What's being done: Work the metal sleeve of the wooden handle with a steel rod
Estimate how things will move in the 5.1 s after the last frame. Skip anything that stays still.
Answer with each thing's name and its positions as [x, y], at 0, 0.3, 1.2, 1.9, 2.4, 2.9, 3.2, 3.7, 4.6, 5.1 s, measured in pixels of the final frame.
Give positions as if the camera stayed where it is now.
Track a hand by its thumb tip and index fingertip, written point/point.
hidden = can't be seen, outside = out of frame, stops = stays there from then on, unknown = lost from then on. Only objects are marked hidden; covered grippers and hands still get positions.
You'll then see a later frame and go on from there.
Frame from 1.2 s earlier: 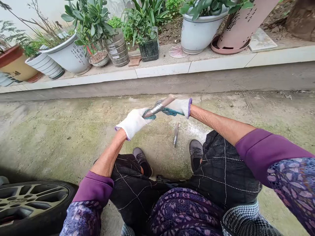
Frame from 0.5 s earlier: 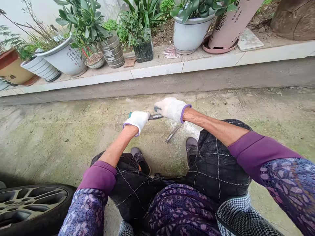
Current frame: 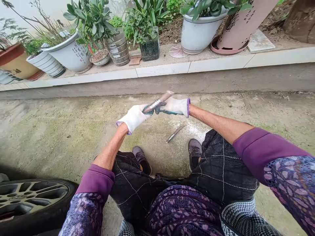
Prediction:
wooden handle with metal sleeve: [155, 105] [150, 109] [149, 104] [162, 124] [151, 105] [157, 121] [157, 120] [151, 106] [159, 111] [151, 119]
thin rod with shiny metal end: [175, 134] [177, 136] [176, 135] [180, 138] [177, 138] [180, 139] [179, 135] [178, 136] [177, 136] [183, 140]
left hand: [151, 113]/[151, 112] [143, 112]/[143, 112] [146, 111]/[145, 110] [154, 125]/[155, 124] [149, 114]/[148, 114] [149, 121]/[150, 121] [150, 122]/[151, 122] [150, 114]/[149, 114] [151, 117]/[151, 115] [143, 120]/[144, 121]
right hand: [159, 111]/[158, 114] [158, 120]/[159, 120] [157, 120]/[158, 123] [165, 109]/[165, 112] [159, 123]/[161, 122] [162, 115]/[162, 116] [164, 109]/[163, 112] [158, 119]/[158, 122] [163, 113]/[162, 116] [163, 116]/[162, 118]

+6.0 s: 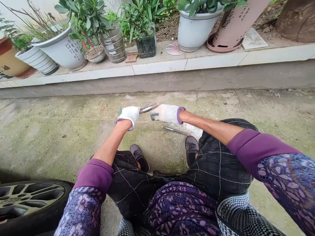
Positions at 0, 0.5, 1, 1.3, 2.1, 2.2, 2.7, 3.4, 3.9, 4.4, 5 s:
wooden handle with metal sleeve: [144, 110] [158, 111] [146, 103] [151, 117] [151, 113] [156, 117] [155, 98] [158, 112] [146, 85] [147, 84] [153, 79]
thin rod with shiny metal end: [174, 130] [179, 140] [176, 127] [176, 139] [173, 132] [172, 136] [178, 127] [165, 131] [173, 130] [169, 129] [168, 130]
left hand: [137, 113]/[138, 113] [155, 119]/[156, 117] [141, 110]/[141, 110] [143, 117]/[144, 118] [141, 114]/[144, 114] [144, 117]/[147, 117] [157, 109]/[157, 107] [150, 117]/[152, 115] [150, 95]/[152, 93] [150, 84]/[151, 80] [151, 82]/[150, 82]
right hand: [155, 119]/[155, 121] [164, 104]/[161, 107] [155, 114]/[156, 117] [161, 111]/[161, 114] [160, 116]/[161, 117] [162, 112]/[162, 114] [164, 106]/[163, 109] [166, 102]/[164, 105] [162, 106]/[159, 109] [158, 101]/[159, 96] [161, 93]/[164, 93]

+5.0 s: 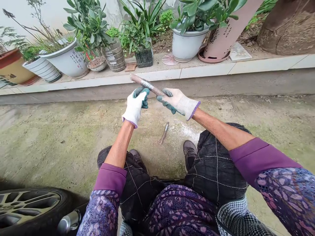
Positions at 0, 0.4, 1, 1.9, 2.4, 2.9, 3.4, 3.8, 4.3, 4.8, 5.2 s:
wooden handle with metal sleeve: [150, 87] [153, 96] [158, 92] [163, 104] [158, 114] [160, 104] [161, 94] [165, 116] [166, 112] [165, 108] [161, 101]
thin rod with shiny metal end: [164, 134] [162, 133] [160, 133] [155, 136] [153, 140] [155, 138] [150, 141] [151, 141] [152, 139] [153, 141] [153, 142]
left hand: [147, 90]/[147, 89] [149, 90]/[148, 92] [157, 105]/[158, 104] [161, 117]/[162, 116] [156, 115]/[158, 114] [161, 116]/[162, 116] [159, 113]/[161, 111] [158, 117]/[160, 116] [159, 116]/[162, 116] unknown
right hand: [157, 99]/[160, 100] [162, 103]/[160, 97] [163, 97]/[164, 94] [166, 107]/[169, 107] [164, 116]/[166, 119] unknown

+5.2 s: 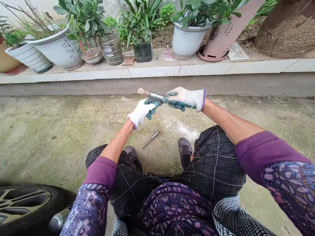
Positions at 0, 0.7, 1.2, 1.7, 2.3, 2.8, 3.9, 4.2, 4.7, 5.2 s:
wooden handle with metal sleeve: [159, 98] [165, 100] [162, 100] [164, 104] [162, 115] [164, 109] [165, 118] [163, 102] [161, 109] [165, 108]
thin rod with shiny metal end: [150, 140] [145, 133] [141, 132] [142, 129] [143, 138] [146, 135] [146, 133] [146, 132] [144, 131] [147, 130]
left hand: [158, 105]/[159, 106] [159, 112]/[161, 112] [154, 112]/[156, 112] [158, 111]/[159, 111] [156, 112]/[158, 111] [157, 112]/[159, 113] [155, 118]/[157, 119] [156, 112]/[159, 110] [158, 113]/[159, 113] [157, 114]/[158, 115]
right hand: [161, 101]/[162, 104] [169, 103]/[172, 101] [164, 104]/[166, 107] [167, 107]/[168, 106] [167, 120]/[168, 120] [169, 112]/[171, 111] [168, 120]/[172, 118] [166, 106]/[169, 103] [165, 115]/[165, 115] [167, 112]/[170, 111]

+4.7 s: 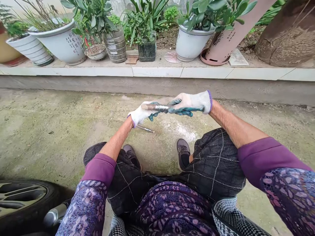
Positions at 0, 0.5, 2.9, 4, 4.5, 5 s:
wooden handle with metal sleeve: [163, 108] [166, 108] [167, 107] hidden [167, 103] [165, 89]
thin rod with shiny metal end: [145, 129] [148, 128] [155, 127] stops
left hand: [159, 112]/[161, 112] [158, 113]/[159, 114] [159, 112]/[160, 112] [156, 114]/[159, 115] [158, 109]/[159, 110] [152, 99]/[152, 96]
right hand: [168, 114]/[166, 114] [168, 112]/[171, 110] [170, 112]/[174, 110] unknown

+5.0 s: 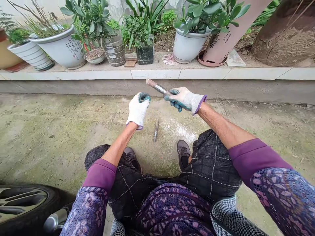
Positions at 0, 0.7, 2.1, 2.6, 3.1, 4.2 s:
wooden handle with metal sleeve: [163, 91] [157, 107] [150, 103] [158, 114] [145, 103] [147, 105]
thin rod with shiny metal end: [156, 130] [163, 127] [173, 131] stops
left hand: [151, 101]/[151, 98] [162, 105]/[161, 107] [149, 107]/[148, 107] [152, 116]/[155, 114] [142, 106]/[142, 104] [143, 108]/[143, 107]
right hand: [163, 100]/[166, 100] [158, 106]/[156, 106] [160, 111]/[159, 113] [167, 103]/[166, 105] unknown

